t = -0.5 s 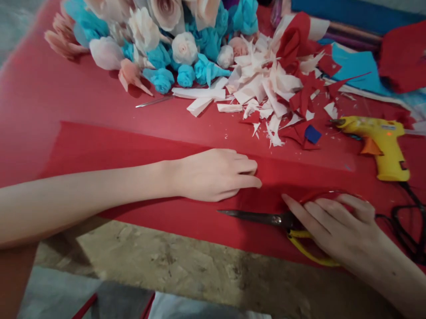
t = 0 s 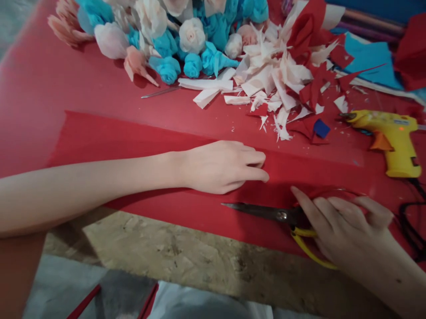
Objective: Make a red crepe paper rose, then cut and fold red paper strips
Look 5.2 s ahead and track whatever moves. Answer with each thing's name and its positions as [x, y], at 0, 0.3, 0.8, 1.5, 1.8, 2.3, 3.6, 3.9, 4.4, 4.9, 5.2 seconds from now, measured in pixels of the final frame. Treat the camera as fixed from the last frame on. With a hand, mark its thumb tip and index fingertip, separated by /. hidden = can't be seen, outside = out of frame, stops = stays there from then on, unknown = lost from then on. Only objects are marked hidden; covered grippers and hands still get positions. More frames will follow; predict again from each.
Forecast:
scissors with red and yellow handles: [286, 216] [274, 212] [273, 215] [297, 218] [284, 214] [285, 215] [284, 214] [282, 214] [275, 213] [275, 213] [278, 216]
long red crepe paper strip: [240, 195] [244, 192] [249, 191] [257, 189] [259, 182] [253, 181] [253, 181] [253, 181] [248, 184] stops
left hand: [248, 175]/[264, 179] [249, 174]/[265, 178] [250, 174]/[268, 176] [247, 181]/[255, 186] [248, 182]/[255, 187] unknown
right hand: [316, 217]/[296, 188] [305, 210]/[283, 184] [313, 215]/[281, 195] [329, 210]/[298, 188] [317, 209]/[289, 186] [302, 219]/[283, 191] [300, 220]/[282, 191] [312, 210]/[284, 196] [305, 208]/[276, 190] [314, 211]/[279, 199] [316, 219]/[279, 195]

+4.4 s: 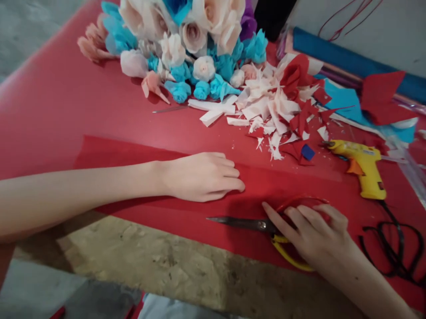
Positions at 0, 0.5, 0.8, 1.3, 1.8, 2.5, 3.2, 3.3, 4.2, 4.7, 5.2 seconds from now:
scissors with red and yellow handles: [268, 227] [266, 226] [268, 229] [254, 227] [256, 229] [266, 235] [332, 258] [347, 256] [323, 243] [298, 231] [303, 235]
long red crepe paper strip: [243, 197] [244, 198] [245, 198] [244, 198] [248, 193] [248, 195] [322, 210] [320, 206] [296, 203] [291, 200] [291, 197]
left hand: [230, 189]/[239, 190] [232, 188]/[239, 189] [232, 187]/[239, 189] [231, 187]/[239, 189] [239, 181]/[247, 186] [342, 205]/[343, 210] outside outside [248, 190]/[262, 191] [249, 190]/[262, 190] [251, 188]/[262, 188]
right hand: [294, 223]/[269, 205] [302, 226]/[271, 213] [303, 233]/[271, 210] [288, 228]/[259, 208] [283, 231]/[259, 210] [280, 236]/[266, 213] [345, 263]/[317, 232] [364, 264]/[329, 230] [351, 245]/[337, 219] [322, 225]/[300, 207] [330, 236]/[310, 212]

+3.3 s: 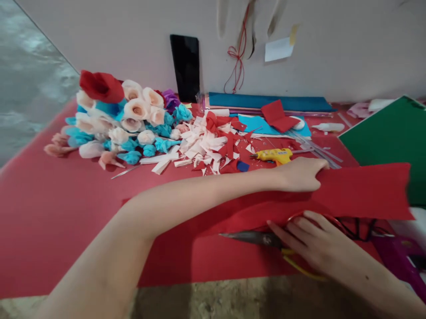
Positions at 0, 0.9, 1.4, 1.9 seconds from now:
scissors with red and yellow handles: [273, 240] [259, 237] [247, 235] [246, 237]
long red crepe paper strip: [276, 204] [242, 210] [233, 209] [230, 208]
left hand: [310, 179]/[323, 176] [201, 214]/[215, 211] stops
right hand: [290, 242]/[269, 224] [290, 229]/[264, 212] [269, 221]/[249, 212] [276, 229]/[249, 214]

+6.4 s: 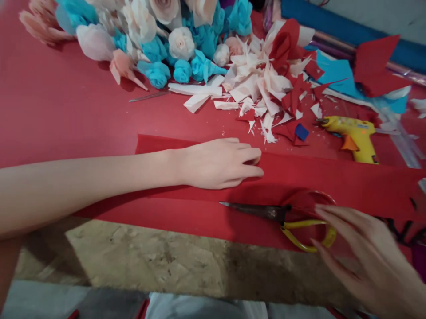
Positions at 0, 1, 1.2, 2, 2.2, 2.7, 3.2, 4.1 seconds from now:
scissors with red and yellow handles: [278, 214] [285, 214] [276, 212] [266, 212] [266, 211] [254, 209] [249, 210] [231, 208]
long red crepe paper strip: [292, 177] [292, 176] [291, 176] [285, 176] [286, 175] [285, 169] [284, 170] [286, 173]
left hand: [244, 175]/[258, 174] [244, 175]/[258, 174] [244, 174]/[258, 173] [244, 174]/[259, 174] [243, 173]/[258, 173] [245, 173]/[259, 172] [245, 173]/[262, 167] [246, 165]/[266, 163]

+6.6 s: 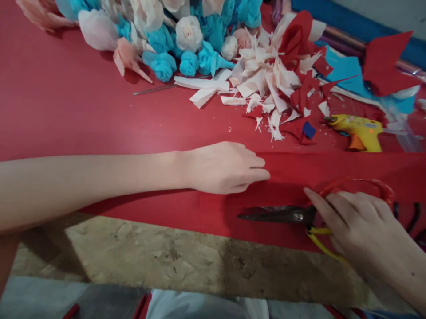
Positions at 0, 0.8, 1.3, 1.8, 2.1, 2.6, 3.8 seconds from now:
scissors with red and yellow handles: [303, 215] [280, 210] [281, 214] [273, 215] [264, 214] [261, 229] [244, 112]
long red crepe paper strip: [339, 171] [328, 167] [322, 171] [320, 170] [317, 170] [319, 175] [302, 212]
left hand: [251, 179]/[259, 179] [250, 180]/[258, 178] [249, 179]/[260, 178] [250, 179]/[259, 179] [249, 180]/[260, 176] [250, 178]/[258, 177] [249, 212]/[249, 212]
right hand: [334, 213]/[308, 191] [299, 196]/[279, 188] [311, 207]/[287, 198] [295, 209]/[277, 193] [289, 204]/[266, 195] [293, 223]/[267, 213] [309, 154]/[288, 143]

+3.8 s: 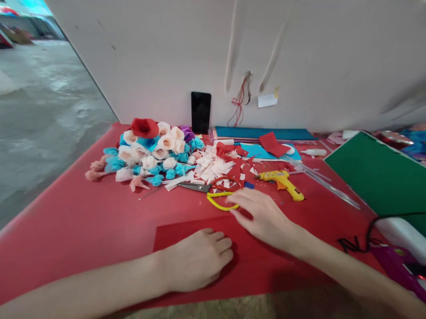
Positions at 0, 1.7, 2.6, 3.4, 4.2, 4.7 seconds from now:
long red crepe paper strip: [256, 248] [248, 238] [243, 231] stops
left hand: [223, 263]/[223, 263] outside [182, 284]/[184, 278] [181, 281]/[183, 274] [181, 283]/[183, 275] [178, 281]/[179, 276]
right hand: [235, 209]/[226, 205] [253, 255]/[232, 228] [229, 263]/[207, 247] [218, 284]/[206, 257] [216, 292]/[206, 256] [215, 291]/[205, 257]

